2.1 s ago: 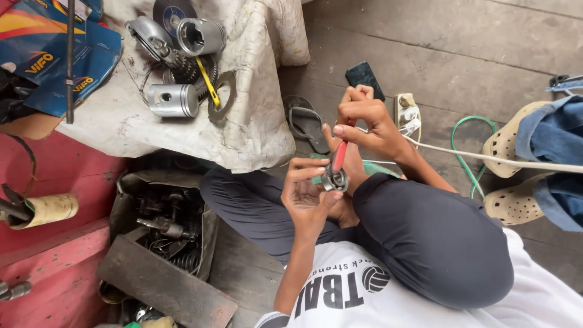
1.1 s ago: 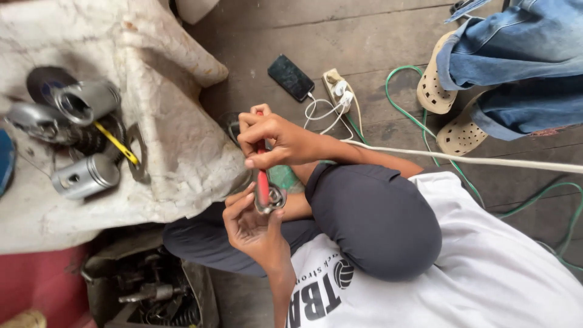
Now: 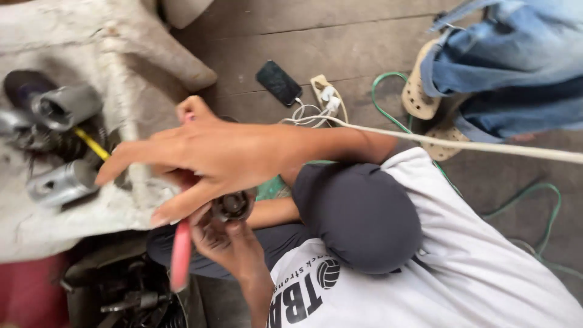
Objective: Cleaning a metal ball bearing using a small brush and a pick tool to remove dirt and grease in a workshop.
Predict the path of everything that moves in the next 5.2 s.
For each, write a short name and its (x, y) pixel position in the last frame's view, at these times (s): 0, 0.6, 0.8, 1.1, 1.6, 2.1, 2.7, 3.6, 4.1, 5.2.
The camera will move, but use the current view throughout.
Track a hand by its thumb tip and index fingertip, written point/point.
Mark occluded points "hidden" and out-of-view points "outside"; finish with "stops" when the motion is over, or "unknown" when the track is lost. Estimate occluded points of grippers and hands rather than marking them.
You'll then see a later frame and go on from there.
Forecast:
metal ball bearing: (233, 205) (232, 200) (246, 195) (259, 193) (260, 196) (258, 195) (256, 197) (254, 210) (245, 204) (218, 226)
small red-handled brush: (185, 214) (264, 159) (271, 150) (278, 149) (278, 145) (272, 139) (268, 145) (251, 173) (251, 135) (218, 165)
left hand: (232, 224)/(207, 201) (234, 223)/(210, 197) (244, 217)/(229, 192) (259, 210)/(242, 179) (255, 216)/(239, 187) (253, 213)/(238, 185) (244, 219)/(237, 181) (231, 226)/(237, 190) (244, 223)/(234, 193) (220, 243)/(207, 214)
right hand: (161, 210)/(118, 179) (251, 185)/(240, 155) (247, 158)/(246, 144) (258, 147)/(263, 139) (261, 151)/(264, 141) (254, 147)/(257, 140) (253, 152)/(258, 147) (239, 182)/(235, 175) (238, 153)/(239, 155) (215, 172)/(212, 170)

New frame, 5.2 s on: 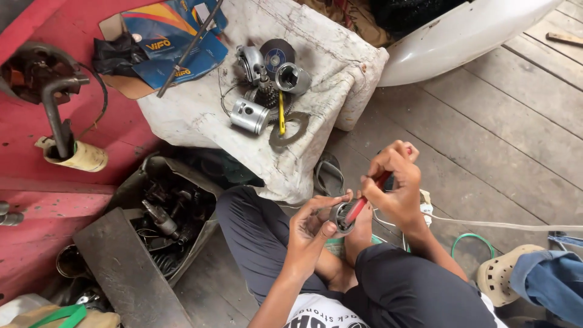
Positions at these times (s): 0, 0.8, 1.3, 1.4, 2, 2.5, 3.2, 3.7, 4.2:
metal ball bearing: (343, 217) (335, 214) (338, 209) (342, 210) (342, 215) (339, 216) (334, 225) (334, 223) (330, 214)
small red-handled brush: (378, 184) (360, 198) (373, 178) (374, 183) (385, 174) (384, 175) (362, 184) (362, 190) (365, 181)
left hand: (339, 228)/(339, 203) (335, 222)/(332, 197) (339, 225)/(335, 197) (340, 226)/(338, 199) (341, 228)/(340, 202) (332, 220)/(341, 199) (320, 205)/(342, 206) (323, 204)/(341, 208) (311, 199)/(340, 202)
right hand: (367, 185)/(373, 183) (343, 187)/(353, 185) (362, 173)/(371, 170) (365, 176)/(373, 172) (374, 170)/(385, 168) (367, 176)/(383, 172) (340, 184)/(352, 185) (346, 192)/(351, 191) (347, 174)/(355, 177)

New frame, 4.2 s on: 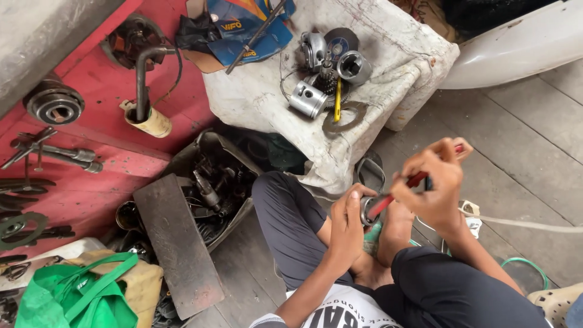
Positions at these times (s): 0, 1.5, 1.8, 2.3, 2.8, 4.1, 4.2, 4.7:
metal ball bearing: (369, 210) (384, 201) (382, 200) (375, 205) (378, 205) (376, 216) stops
small red-handled brush: (413, 182) (433, 175) (423, 183) (427, 179) (423, 183) (418, 190) (424, 183) (421, 184)
left hand: (352, 192)/(380, 200) (383, 211)/(381, 183) (383, 214)/(376, 183) (383, 220)/(377, 193) (381, 220)/(376, 194) (376, 234)/(371, 219) (375, 233)/(370, 217) (379, 233)/(374, 219)
right hand: (394, 173)/(402, 177) (411, 164)/(422, 172) (404, 169)/(417, 175) (407, 166)/(420, 173) (410, 166)/(422, 174) (404, 181)/(417, 184) (408, 177)/(420, 179) (407, 177)/(418, 178)

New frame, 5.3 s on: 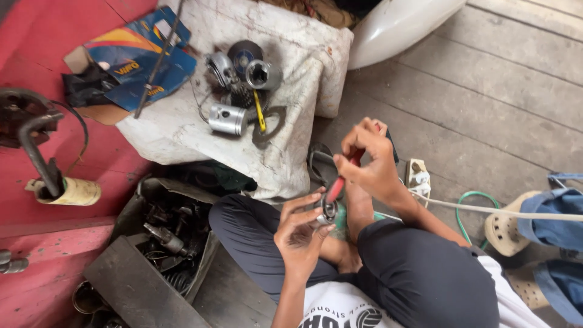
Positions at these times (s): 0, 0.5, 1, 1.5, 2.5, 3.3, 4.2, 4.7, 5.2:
metal ball bearing: (327, 210) (335, 212) (335, 214) (325, 214) (318, 214) (319, 206) (315, 197) (324, 205) (324, 196)
small red-handled brush: (352, 164) (358, 184) (359, 165) (343, 182) (349, 169) (357, 172) (363, 157) (363, 166) (363, 167)
left hand: (334, 225)/(322, 215) (340, 227)/(330, 214) (343, 227)/(330, 205) (334, 226)/(323, 205) (325, 227)/(316, 211) (327, 221)/(312, 196) (324, 216)/(303, 188) (328, 222)/(313, 190) (327, 214)/(315, 182)
right hand: (339, 163)/(346, 161) (344, 180)/(354, 179) (339, 162)/(352, 161) (321, 178)/(332, 174) (326, 166)/(341, 164) (332, 166)/(350, 164) (347, 154)/(361, 156) (346, 158)/(362, 158) (347, 161)/(363, 158)

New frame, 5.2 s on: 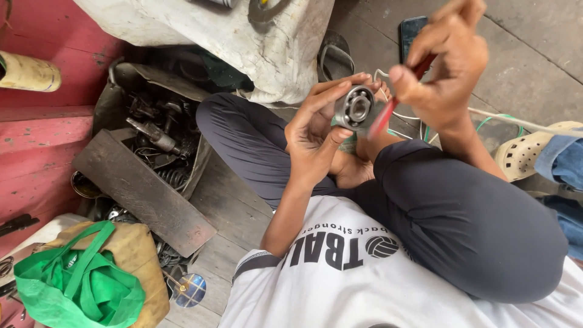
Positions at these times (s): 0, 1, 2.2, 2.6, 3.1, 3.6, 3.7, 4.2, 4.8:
metal ball bearing: (356, 108) (364, 117) (365, 110) (377, 118) (356, 106) (351, 106) (352, 106) (349, 109) (349, 120)
small red-handled brush: (415, 75) (440, 72) (434, 73) (433, 80) (418, 79) (421, 74) (413, 80) (406, 86) (410, 93)
left hand: (357, 131)/(348, 86) (370, 141)/(352, 109) (374, 136)/(354, 110) (384, 136)/(374, 112) (365, 123)/(348, 100) (361, 122)/(342, 103) (365, 123)/(347, 104) (361, 125)/(343, 106) (361, 138)/(342, 119)
right hand: (395, 62)/(418, 61) (419, 57)/(444, 59) (413, 67)/(430, 70) (406, 65)/(429, 72) (399, 70)/(416, 73) (401, 66)/(417, 67) (391, 70)/(409, 70) (386, 76)/(401, 78) (383, 82)/(401, 89)

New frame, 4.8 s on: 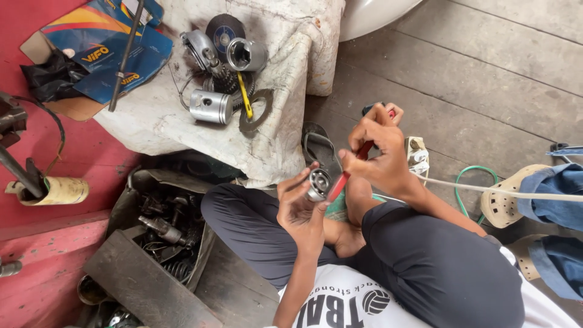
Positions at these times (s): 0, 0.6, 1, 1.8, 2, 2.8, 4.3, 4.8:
metal ball bearing: (318, 184) (326, 195) (322, 200) (332, 202) (329, 195) (323, 193) (333, 187) (322, 186)
small red-handled brush: (360, 156) (361, 164) (365, 154) (366, 158) (365, 163) (350, 165) (356, 149) (360, 143)
left hand: (331, 197)/(312, 184) (337, 208)/(319, 196) (333, 212)/(315, 200) (340, 213)/(325, 204) (339, 209)/(325, 199) (336, 206)/(318, 192) (347, 208)/(302, 161) (338, 194)/(291, 163)
right hand: (337, 151)/(352, 153) (333, 158)/(354, 162) (347, 154)/(361, 151) (344, 159)/(359, 155) (346, 168)/(361, 161) (332, 167)/(345, 159) (338, 153)/(352, 147) (339, 141)/(358, 139)

